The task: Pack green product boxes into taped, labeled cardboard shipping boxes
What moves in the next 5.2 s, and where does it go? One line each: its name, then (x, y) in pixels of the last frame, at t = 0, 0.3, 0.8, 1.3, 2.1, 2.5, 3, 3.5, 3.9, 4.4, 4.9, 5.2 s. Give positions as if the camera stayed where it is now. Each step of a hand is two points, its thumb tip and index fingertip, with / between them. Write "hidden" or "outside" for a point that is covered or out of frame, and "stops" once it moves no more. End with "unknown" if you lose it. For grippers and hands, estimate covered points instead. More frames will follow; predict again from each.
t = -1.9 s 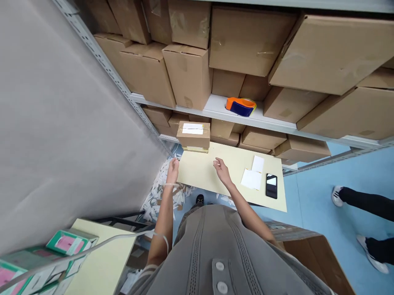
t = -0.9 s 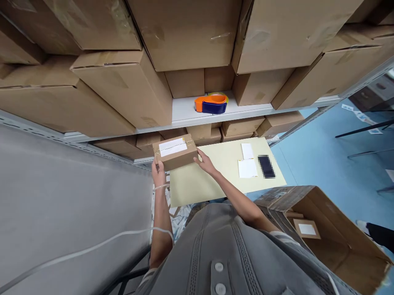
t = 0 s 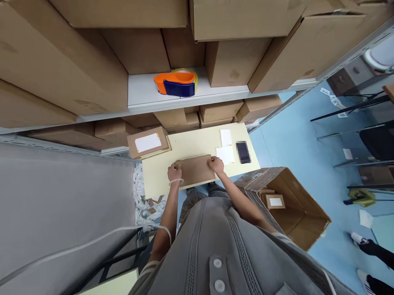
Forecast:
white shipping label with yellow corner: (225, 155) (225, 155) (225, 155) (224, 154) (225, 154) (223, 158) (222, 160) (225, 166) (227, 163) (233, 160) (242, 157) (250, 160)
left hand: (179, 165)/(178, 164) (179, 163)/(179, 160) (209, 162)/(205, 156) (218, 167)/(217, 161) (227, 166)/(226, 164) (227, 160)/(227, 164) (222, 163)/(224, 168) (224, 167)/(223, 173) (229, 167)/(221, 157) (227, 166)/(228, 169) (220, 165)/(223, 167) (221, 166)/(223, 168)
right hand: (210, 160)/(209, 160) (214, 161)/(210, 159) (217, 166)/(216, 154) (220, 162)/(218, 162) (230, 158)/(230, 161) (229, 167)/(229, 168) (227, 167)/(226, 168) (228, 159)/(224, 155) (231, 158)/(230, 159) (240, 149)/(238, 152) (249, 151)/(246, 156) (261, 154)/(258, 160)

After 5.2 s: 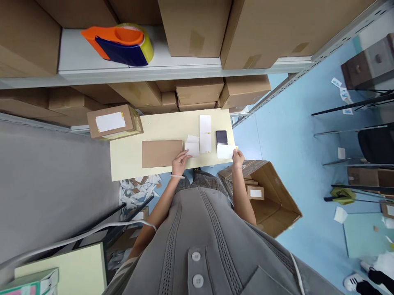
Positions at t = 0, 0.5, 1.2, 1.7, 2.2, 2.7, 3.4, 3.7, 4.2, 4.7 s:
white shipping label with yellow corner: (226, 152) (200, 164) (148, 146) (46, 133) outside outside outside outside outside outside
translucent label backing paper: hidden hidden hidden hidden hidden hidden outside outside outside (14, 190)
left hand: (188, 155)/(191, 157) (191, 155)/(195, 156) (140, 149)/(141, 150) (36, 149)/(37, 129) outside (2, 176)/outside outside/(11, 167) outside outside outside
right hand: (236, 147)/(233, 152) (209, 153)/(208, 157) (158, 156)/(165, 154) (68, 157)/(87, 154) outside/(5, 168) outside outside/(22, 181) (1, 189)/(21, 188) outside/(18, 177) outside

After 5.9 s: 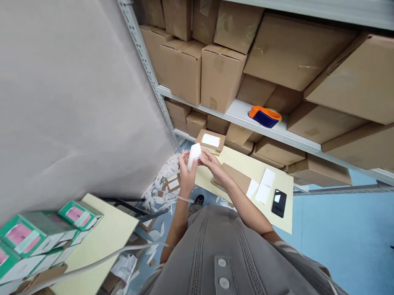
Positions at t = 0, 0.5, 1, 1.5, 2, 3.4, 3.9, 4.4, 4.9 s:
white shipping label with yellow corner: (195, 156) (221, 165) (246, 192) (252, 183) (243, 170) (231, 178) stops
left hand: (196, 160)/(189, 152) (228, 176)/(215, 155) (223, 191)/(215, 174) (221, 178)/(218, 165) (228, 167)/(228, 172) (221, 177)/(220, 180) (220, 177)/(220, 180) (220, 176)/(218, 180) (221, 176)/(226, 171)
right hand: (200, 156)/(194, 151) (225, 167)/(226, 160) (252, 191)/(251, 191) (256, 183)/(254, 181) (251, 172)/(250, 172) (243, 178)/(241, 179) (243, 178)/(240, 180) (242, 178)/(244, 181) (239, 187)/(241, 180)

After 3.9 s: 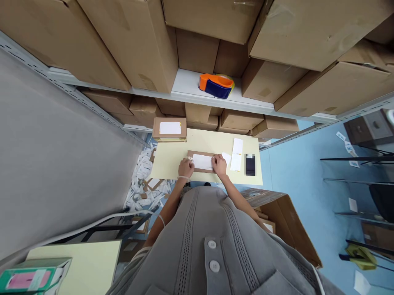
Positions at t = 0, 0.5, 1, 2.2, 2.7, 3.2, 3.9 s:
small taped cardboard shipping box: (203, 161) (203, 162) (204, 161) (167, 125) stops
white shipping label with yellow corner: (203, 161) (203, 162) (204, 161) (166, 122) stops
left hand: (191, 165)/(192, 168) (192, 164)/(191, 168) (192, 163)/(196, 157) (153, 126)/(153, 117) (154, 122)/(154, 113) (142, 162)/(132, 153) outside
right hand: (214, 158)/(212, 159) (214, 158)/(216, 159) (213, 167)/(213, 159) (181, 127)/(180, 118) (179, 121)/(180, 112) (195, 145)/(198, 133) (145, 228)/(138, 216)

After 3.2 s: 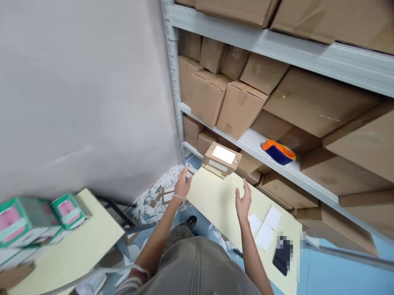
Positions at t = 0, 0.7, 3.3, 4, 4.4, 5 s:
green and white product box: hidden outside outside outside outside (256, 243)
left hand: (190, 176)/(188, 166) outside outside outside outside/(182, 281) (236, 241)/(238, 232)
right hand: (238, 189)/(244, 180) (162, 237)/(161, 220) outside outside outside/(211, 272) (249, 238)/(248, 238)

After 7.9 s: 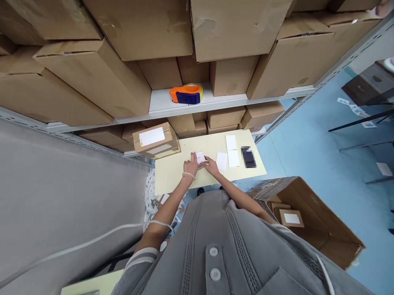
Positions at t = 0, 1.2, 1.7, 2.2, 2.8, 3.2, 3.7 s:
left hand: (199, 163)/(196, 154) (199, 163)/(193, 155) (198, 162)/(194, 155) (192, 155)/(191, 155) (194, 154)/(193, 153) (194, 157)/(194, 153) (190, 163)/(193, 153)

